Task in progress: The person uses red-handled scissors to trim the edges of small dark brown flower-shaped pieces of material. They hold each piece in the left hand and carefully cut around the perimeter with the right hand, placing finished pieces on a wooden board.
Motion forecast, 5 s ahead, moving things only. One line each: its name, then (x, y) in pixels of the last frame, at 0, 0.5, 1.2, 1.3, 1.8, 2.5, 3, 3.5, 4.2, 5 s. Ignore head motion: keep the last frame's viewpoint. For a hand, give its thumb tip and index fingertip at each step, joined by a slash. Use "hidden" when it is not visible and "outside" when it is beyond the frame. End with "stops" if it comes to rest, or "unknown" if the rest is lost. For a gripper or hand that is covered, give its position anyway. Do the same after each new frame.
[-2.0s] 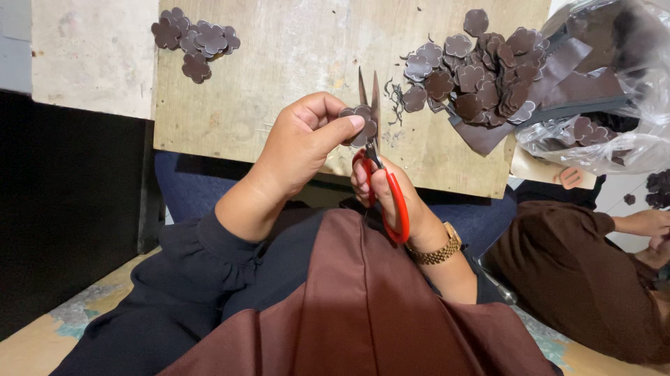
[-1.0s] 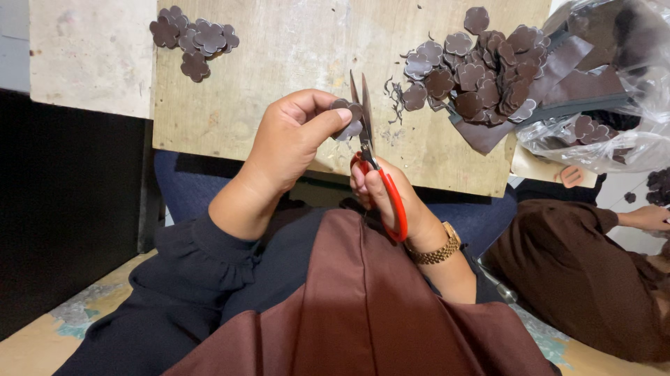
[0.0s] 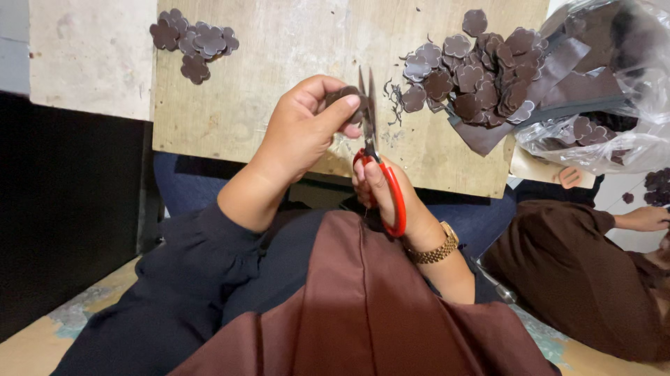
dark brown flower-shaped piece: (345, 107) (361, 105) (361, 106) (361, 107) (354, 103) stops
left hand: (351, 101)/(354, 100) (371, 103)/(371, 103) (369, 105)/(371, 102) (369, 105)/(371, 102) (363, 105)/(366, 101) (363, 103)/(362, 101) (363, 106)/(364, 103) (357, 103)/(357, 97) (361, 115)/(352, 93) (356, 111)/(344, 87)
right hand: (371, 164)/(361, 181) (385, 162)/(360, 171) (390, 160)/(368, 175) (388, 160)/(368, 174) (384, 162)/(368, 178) (384, 168)/(363, 177) (383, 162)/(366, 181) (381, 166)/(366, 182) (376, 172)/(356, 176) (381, 170)/(364, 184)

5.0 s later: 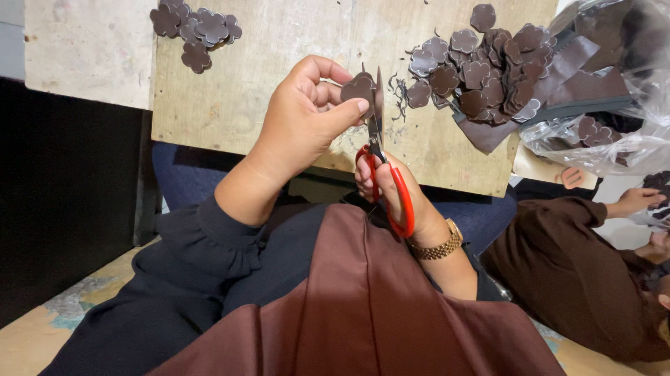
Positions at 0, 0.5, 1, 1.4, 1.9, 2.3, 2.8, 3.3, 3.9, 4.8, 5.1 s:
dark brown flower-shaped piece: (358, 95) (358, 97) (358, 100) (361, 99) (358, 101) (360, 104) (359, 103) (361, 108) (362, 106) (365, 107) (370, 118)
left hand: (360, 105)/(348, 80) (360, 108)/(349, 83) (360, 109)/(350, 86) (358, 107)/(344, 82) (357, 109)/(345, 83) (359, 114)/(344, 90) (357, 112)/(343, 92) (361, 115)/(347, 106) (364, 110)/(359, 104) (366, 108)/(365, 103) (370, 120)/(369, 117)
right hand: (384, 165)/(366, 179) (379, 168)/(359, 175) (382, 168)/(363, 178) (382, 169)/(363, 179) (375, 173)/(356, 178) (380, 173)/(356, 175) (378, 171)/(358, 177) (381, 176)/(355, 177) (386, 176)/(354, 173) (387, 178)/(353, 153) (393, 181)/(350, 164)

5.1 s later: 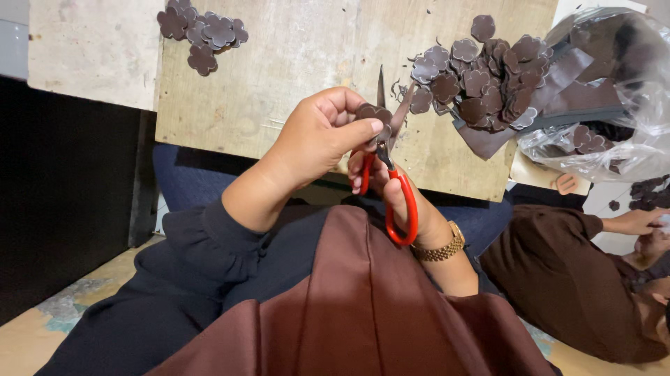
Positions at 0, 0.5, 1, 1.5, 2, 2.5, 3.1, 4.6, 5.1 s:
left hand: (374, 125)/(372, 122) (367, 124)/(367, 128) (365, 125)/(366, 122) (371, 119)/(371, 120) (373, 122)/(370, 123) (370, 120)/(374, 116) (372, 120)/(373, 115) (366, 117)/(366, 120) (359, 116)/(364, 118)
right hand: (396, 185)/(352, 168) (399, 194)/(350, 167) (394, 189)/(351, 157) (391, 178)/(361, 173) (389, 173)/(360, 164) (386, 169)/(363, 170) (389, 173)/(359, 167) (387, 173)/(363, 177) (382, 172)/(363, 182)

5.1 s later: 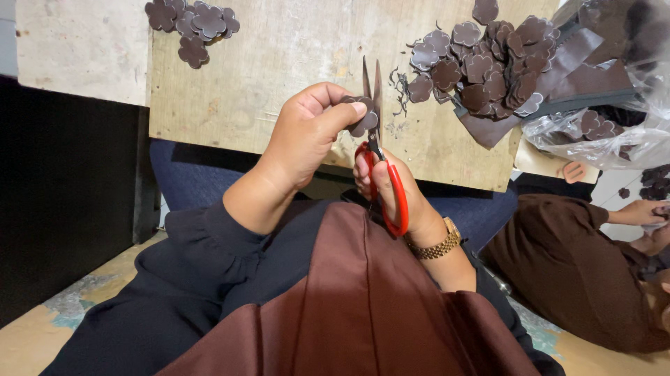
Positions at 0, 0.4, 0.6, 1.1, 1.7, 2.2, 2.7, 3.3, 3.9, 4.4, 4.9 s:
dark brown flower-shaped piece: (360, 115) (353, 111) (353, 112) (352, 112) (344, 109) (346, 90) (354, 91) (360, 91) stops
left hand: (356, 107)/(361, 109) (353, 103)/(356, 105) (352, 104)/(355, 106) (353, 105)/(356, 107) (347, 107)/(346, 105) (347, 98)/(354, 92) (355, 98)/(352, 91) (362, 99)/(355, 92) stops
right hand: (380, 164)/(363, 174) (379, 167)/(360, 175) (378, 167)/(359, 174) (376, 163)/(362, 177) (375, 153)/(366, 167) (360, 161)/(360, 153) (363, 173)/(348, 160) (377, 164)/(351, 158) (375, 162)/(350, 160) (377, 166)/(350, 158) (378, 158)/(356, 165)

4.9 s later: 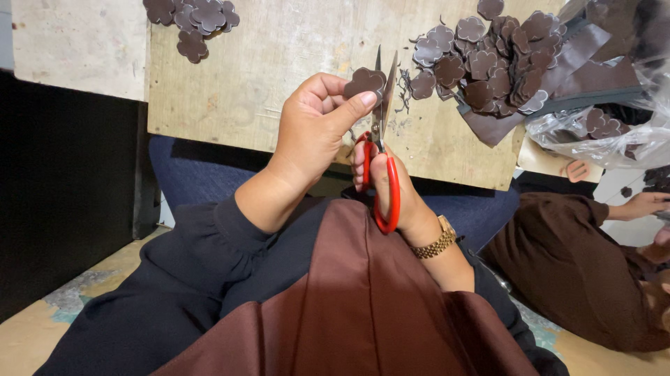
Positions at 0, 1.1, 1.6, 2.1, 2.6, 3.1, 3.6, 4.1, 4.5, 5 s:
red-handled scissors: (378, 141) (373, 145) (372, 145) (369, 147) stops
dark brown flower-shaped piece: (365, 88) (354, 89) (355, 87) (357, 95) (357, 95) (360, 100) (358, 99) (359, 103) (356, 102) (354, 114)
left hand: (367, 96)/(359, 92) (355, 98)/(346, 83) (350, 93)/(344, 81) (353, 102)/(348, 89) (351, 101)/(347, 86) (353, 110)/(340, 78) (352, 107)/(337, 78) (352, 112)/(342, 81) (350, 110)/(338, 82) (355, 119)/(354, 115)
right hand: (380, 156)/(357, 163) (377, 159)/(361, 173) (376, 160)/(361, 174) (375, 164)/(354, 171) (377, 163)/(358, 173) (375, 171)/(350, 168) (377, 168)/(354, 171) (373, 171)/(350, 170) (374, 169)/(355, 174) (378, 180)/(347, 170)

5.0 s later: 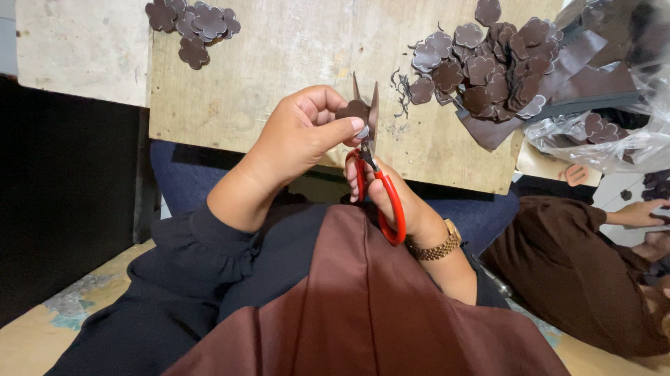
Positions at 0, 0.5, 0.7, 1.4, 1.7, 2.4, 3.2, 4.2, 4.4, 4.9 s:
left hand: (355, 124)/(353, 120) (358, 121)/(355, 119) (357, 117)/(354, 106) (359, 119)/(361, 118) (357, 118)/(361, 120) (360, 117)/(364, 113) (363, 120)/(368, 115) (359, 113)/(364, 112) stops
right hand: (378, 184)/(347, 175) (380, 183)/(346, 163) (377, 179)/(347, 171) (385, 188)/(348, 167) (387, 189)/(346, 156) (383, 176)/(349, 164) (385, 175)/(352, 169) (380, 167)/(360, 174) stops

